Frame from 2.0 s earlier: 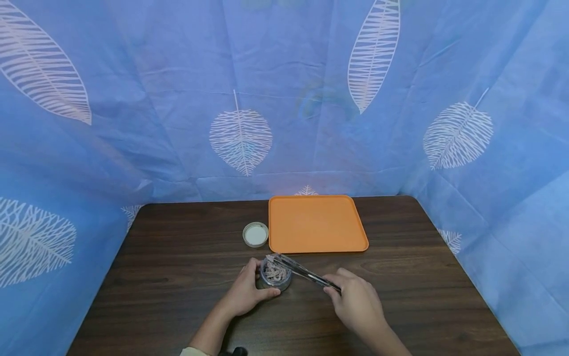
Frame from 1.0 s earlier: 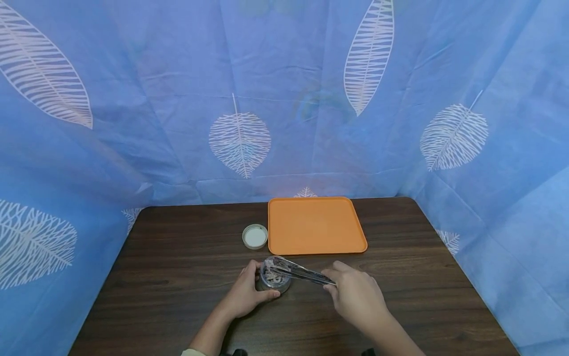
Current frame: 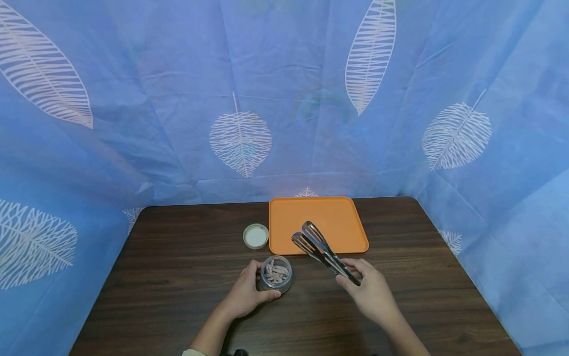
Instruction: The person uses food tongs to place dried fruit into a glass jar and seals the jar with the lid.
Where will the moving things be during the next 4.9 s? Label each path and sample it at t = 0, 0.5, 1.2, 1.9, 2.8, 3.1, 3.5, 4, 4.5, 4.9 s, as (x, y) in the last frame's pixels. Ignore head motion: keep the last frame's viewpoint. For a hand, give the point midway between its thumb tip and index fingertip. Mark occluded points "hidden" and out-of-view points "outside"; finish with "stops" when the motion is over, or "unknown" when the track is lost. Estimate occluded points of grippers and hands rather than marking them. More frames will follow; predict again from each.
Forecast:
metal food tongs: (327, 257) (365, 253) (387, 282) (388, 292) (391, 298) stops
right hand: (345, 270) (381, 269) (402, 296) (401, 301) (374, 273) (342, 272) (307, 274) (288, 275) stops

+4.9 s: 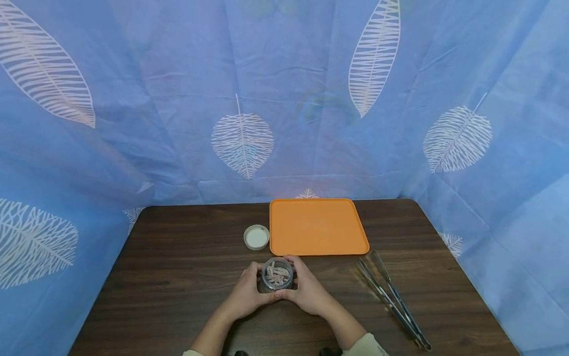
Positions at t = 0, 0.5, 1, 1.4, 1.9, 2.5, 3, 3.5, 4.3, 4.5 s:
round cream jar lid: (256, 236) (256, 236) (256, 236) (256, 236) (256, 237) (256, 237) (250, 246) (246, 256) (250, 273) (253, 276)
left hand: (281, 283) (273, 282) (256, 261) (255, 246) (262, 236) (261, 238) (256, 247) (252, 256) (259, 270) (261, 270)

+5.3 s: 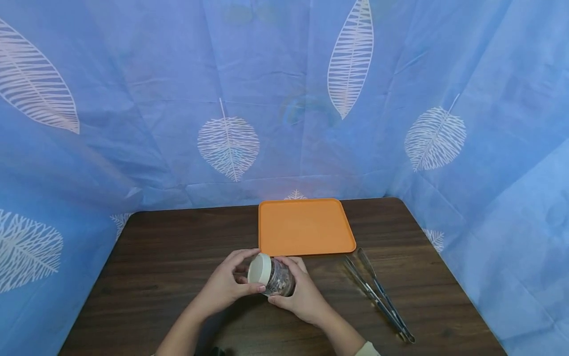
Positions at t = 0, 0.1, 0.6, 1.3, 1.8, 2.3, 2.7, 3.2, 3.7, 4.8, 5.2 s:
glass jar of dried fruit: (279, 278) (280, 278) (280, 281) (281, 290) (280, 286) (281, 287) (283, 290) (283, 290) (284, 296) (289, 294) (289, 296)
round cream jar lid: (260, 271) (261, 271) (263, 273) (262, 286) (262, 280) (262, 280) (265, 283) (265, 283) (266, 289) (270, 285) (272, 288)
left hand: (270, 268) (272, 268) (274, 270) (272, 287) (264, 255) (275, 275) (275, 280) (275, 276) (278, 287) stops
right hand: (277, 278) (276, 278) (275, 279) (276, 285) (275, 284) (274, 285) (277, 286) (277, 287) (277, 294) (282, 290) (283, 291)

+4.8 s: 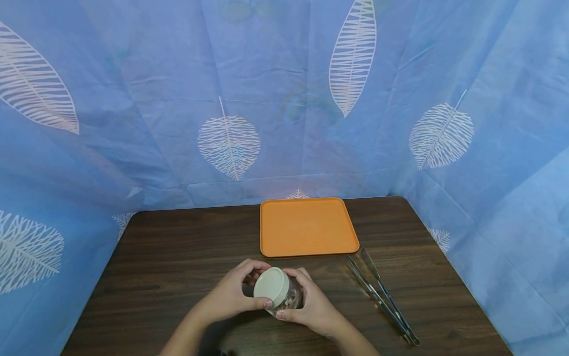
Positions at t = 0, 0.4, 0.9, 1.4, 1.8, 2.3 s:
glass jar of dried fruit: (290, 296) (291, 298) (286, 296) (287, 292) (295, 285) (299, 280)
round cream jar lid: (271, 287) (273, 290) (276, 283) (285, 281) (295, 277) (298, 271)
left hand: (278, 285) (281, 288) (281, 286) (290, 287) (299, 281) (303, 276)
right hand: (283, 292) (284, 293) (288, 286) (295, 285) (305, 283) (308, 278)

